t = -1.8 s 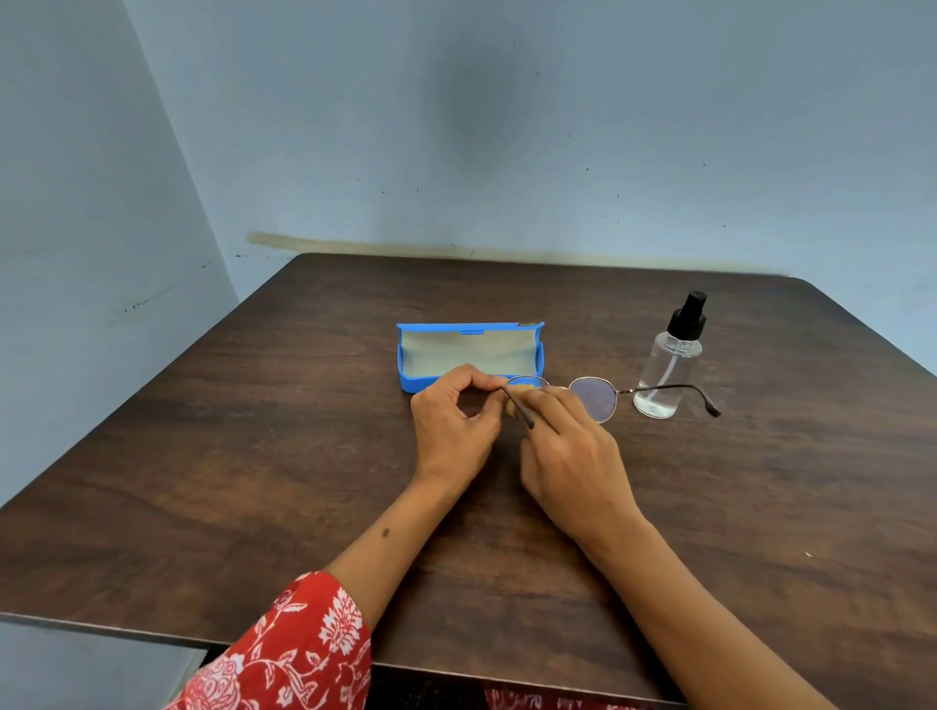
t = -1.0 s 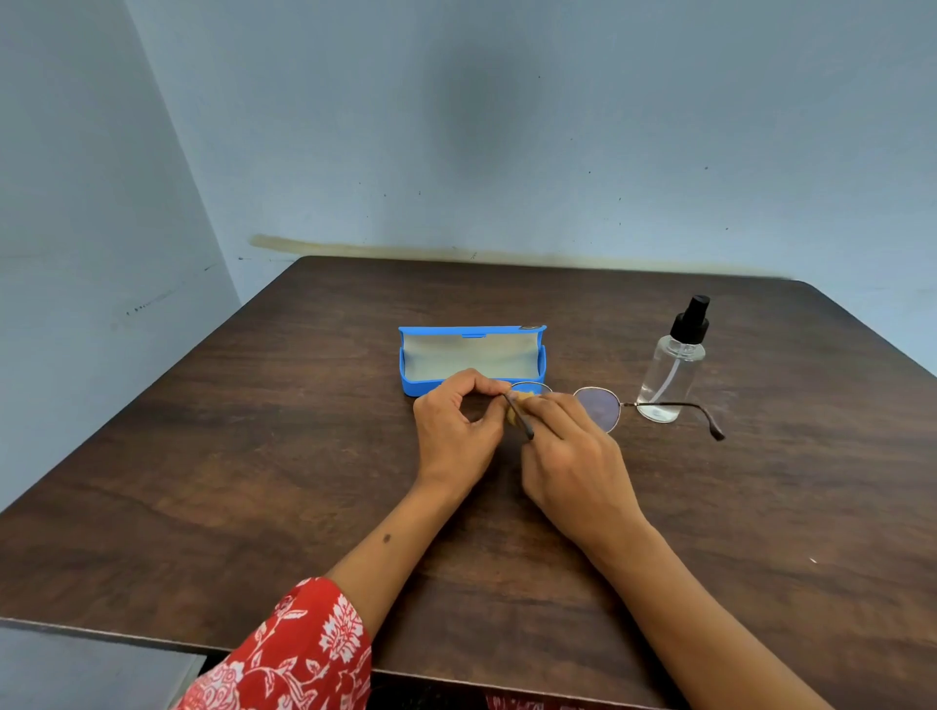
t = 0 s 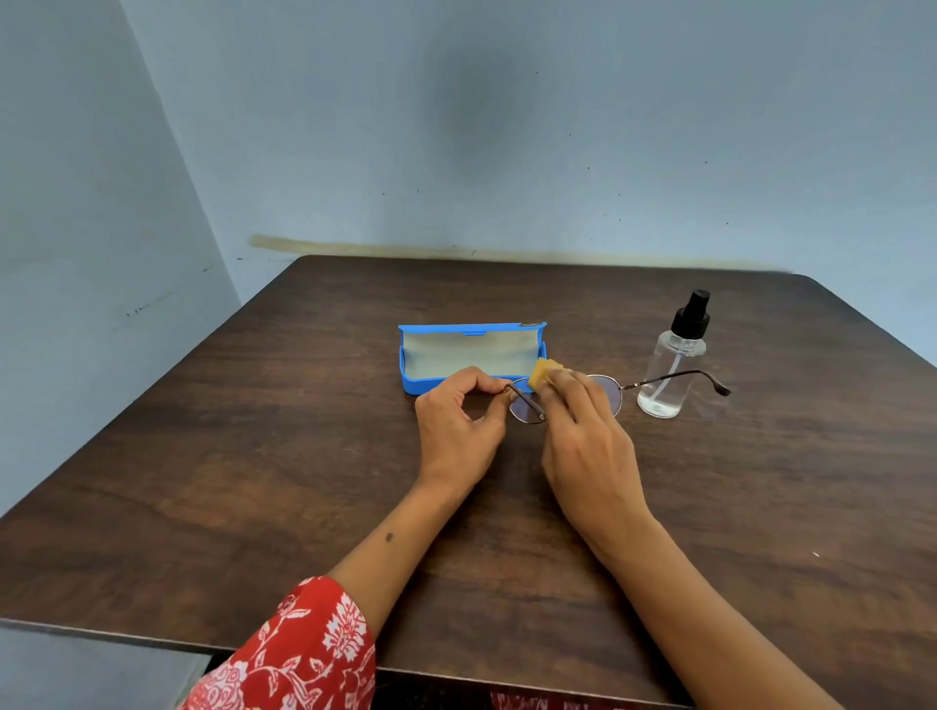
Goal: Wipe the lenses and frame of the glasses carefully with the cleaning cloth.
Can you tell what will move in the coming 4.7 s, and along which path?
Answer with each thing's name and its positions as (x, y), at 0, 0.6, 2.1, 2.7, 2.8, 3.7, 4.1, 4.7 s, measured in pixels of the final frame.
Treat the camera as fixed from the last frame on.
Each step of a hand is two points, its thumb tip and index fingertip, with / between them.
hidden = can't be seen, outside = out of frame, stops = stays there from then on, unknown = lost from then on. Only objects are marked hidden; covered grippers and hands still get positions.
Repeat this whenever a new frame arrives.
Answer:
round wire-frame glasses: (565, 389) (564, 392) (566, 388) (564, 389) (565, 388) (563, 391) (561, 391) (546, 380)
yellow cleaning cloth: (543, 373) (517, 402) (538, 372) (520, 395) (534, 371) (517, 398) (517, 399) (555, 378)
left hand: (504, 394)/(505, 394) (503, 392)/(506, 389) (502, 391)/(505, 389) (505, 390)/(504, 389) (502, 390)/(503, 388) (503, 390)/(501, 389) (506, 390)/(503, 390) (488, 381)/(488, 385)
right hand: (562, 410)/(546, 381) (542, 429)/(520, 402) (558, 415)/(544, 382) (544, 423)/(525, 392) (555, 417)/(541, 381) (544, 422)/(522, 393) (543, 430)/(521, 402) (576, 406)/(562, 376)

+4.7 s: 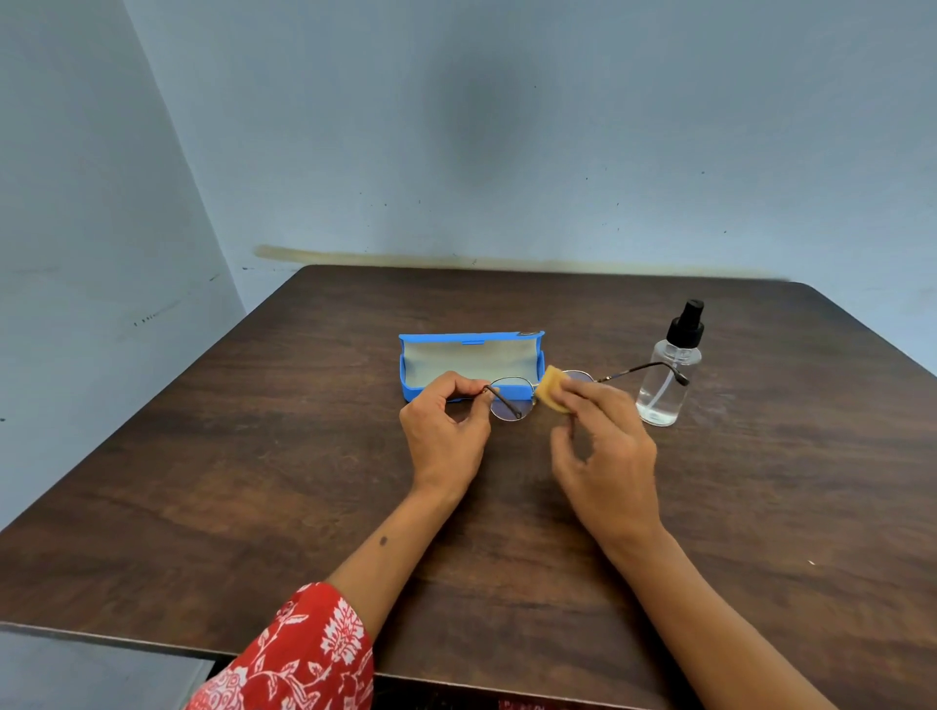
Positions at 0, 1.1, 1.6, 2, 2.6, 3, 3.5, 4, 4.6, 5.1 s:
round wire-frame glasses: (543, 389) (550, 392) (549, 392) (549, 395) (556, 393) (562, 396) (561, 397) (554, 407) (527, 383) (543, 395)
yellow cleaning cloth: (552, 388) (515, 407) (512, 408) (505, 412) (528, 392) (525, 396) (530, 394) (509, 422) (614, 396) (601, 407)
left hand: (487, 390)/(486, 394) (490, 395)/(491, 396) (490, 395)/(489, 394) (491, 395)/(489, 394) (497, 398)/(497, 397) (501, 400)/(499, 398) (504, 400)/(502, 403) (497, 398)/(495, 401) (471, 384)/(467, 384) (489, 392)/(486, 390)
right hand: (572, 415)/(559, 386) (539, 434)/(521, 408) (536, 437)/(516, 409) (530, 444)/(509, 413) (546, 420)/(532, 394) (540, 420)/(526, 400) (545, 419)/(531, 399) (529, 451)/(515, 436) (631, 403)/(622, 393) (615, 409)/(606, 386)

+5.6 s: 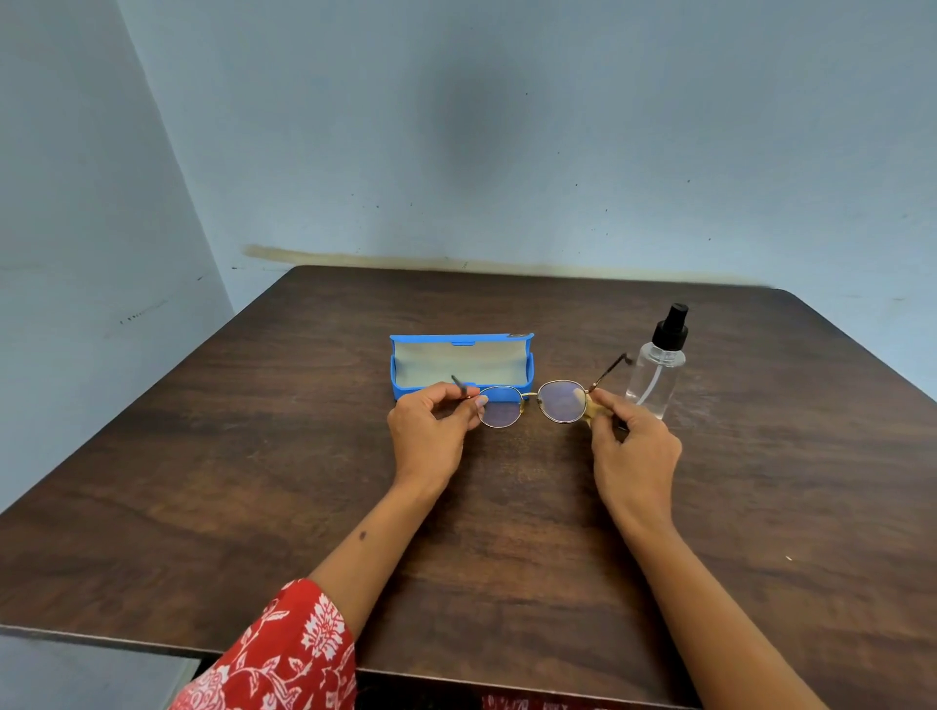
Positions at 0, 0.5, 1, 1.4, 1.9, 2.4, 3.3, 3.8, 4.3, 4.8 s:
yellow cleaning cloth: (591, 408) (600, 402) (550, 400) (563, 398) (551, 399) (567, 394) (547, 397) (558, 390) (545, 393) (560, 391)
left hand: (479, 401)/(478, 396) (469, 396)/(467, 385) stops
right hand: (600, 405)/(594, 383) (592, 402)/(597, 384) (554, 431)/(551, 410) (566, 433)/(562, 411) (560, 440)/(551, 409) (573, 434)/(563, 404) (557, 433)/(548, 405) (569, 427)/(555, 398) (560, 427)/(544, 399) (574, 421)/(560, 396)

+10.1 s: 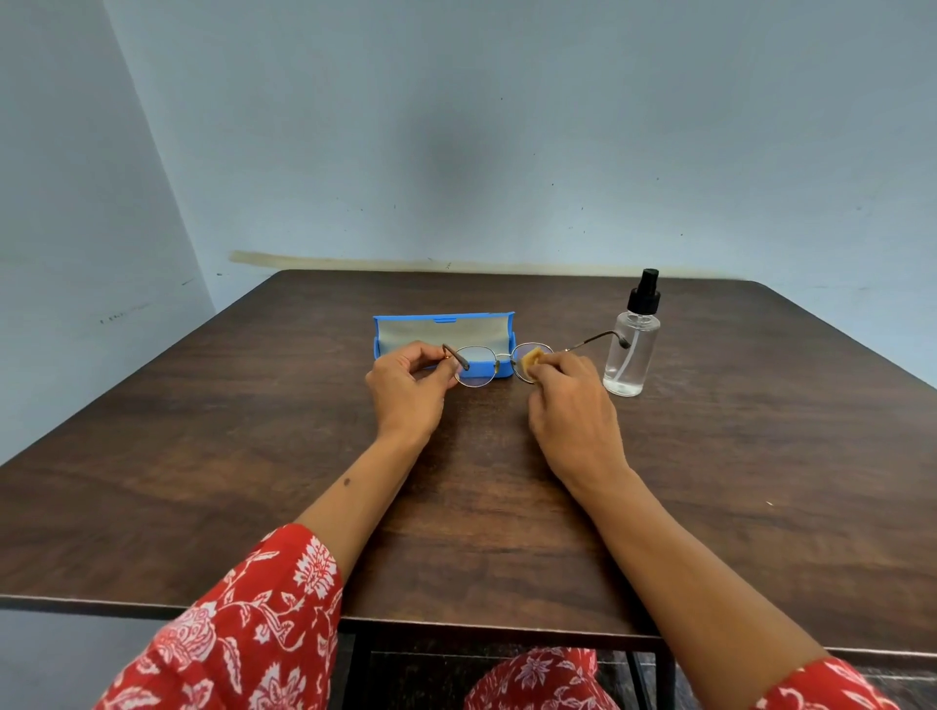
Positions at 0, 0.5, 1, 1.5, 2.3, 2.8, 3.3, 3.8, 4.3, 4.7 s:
yellow cleaning cloth: (533, 362) (535, 363) (543, 365) (544, 364) (533, 366) (549, 362) (533, 352) (545, 351) stops

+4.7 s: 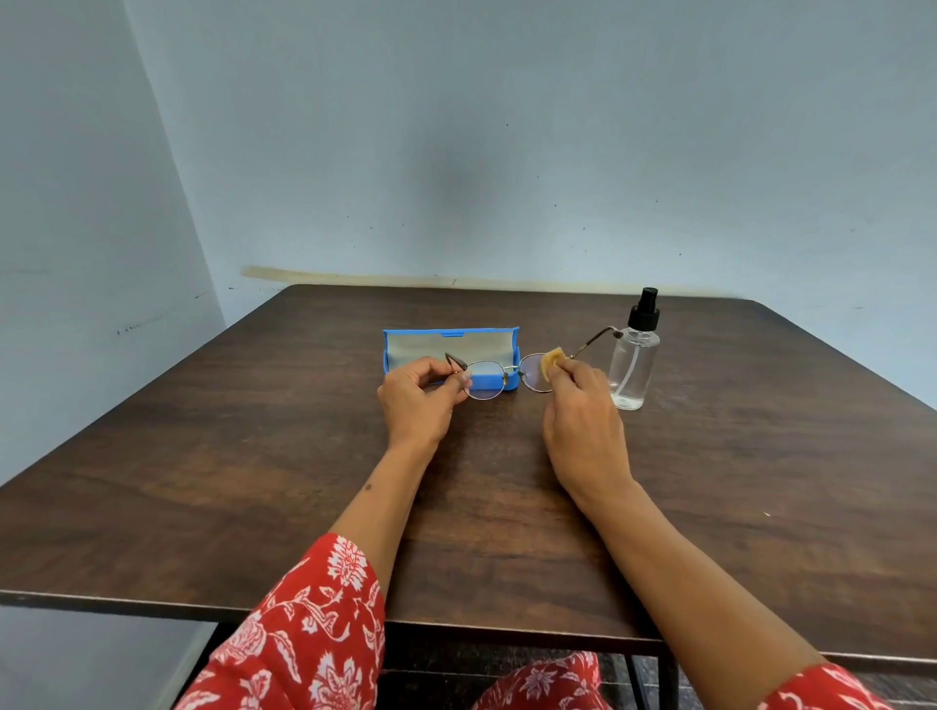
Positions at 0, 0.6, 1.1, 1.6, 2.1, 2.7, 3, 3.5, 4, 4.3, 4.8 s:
round wire-frame glasses: (512, 369) (509, 371) (505, 367) (508, 382) (528, 383) (522, 333) (539, 341) (547, 339) (557, 345) (562, 349) (554, 346)
yellow cleaning cloth: (552, 362) (534, 381) (578, 359) (560, 368) (576, 384) (565, 380) (556, 381) (554, 344) (512, 352) (513, 346) (504, 344)
left hand: (464, 378)/(461, 370) (460, 375)/(459, 366) (455, 372)/(452, 363) (459, 367)/(451, 359) (467, 362)/(477, 368) (464, 326)/(473, 335) (481, 330)/(489, 340) (488, 338)/(494, 348) (494, 343)/(505, 350) stops
right hand: (558, 405)/(550, 376) (542, 409)/(532, 392) (576, 372)/(576, 362) (565, 367)/(562, 363) (581, 361)/(576, 368) (563, 380)/(571, 371) (559, 373)/(560, 368) (563, 353)/(557, 338) (528, 364)/(519, 349) (523, 368)/(523, 342) (522, 366)/(511, 346)

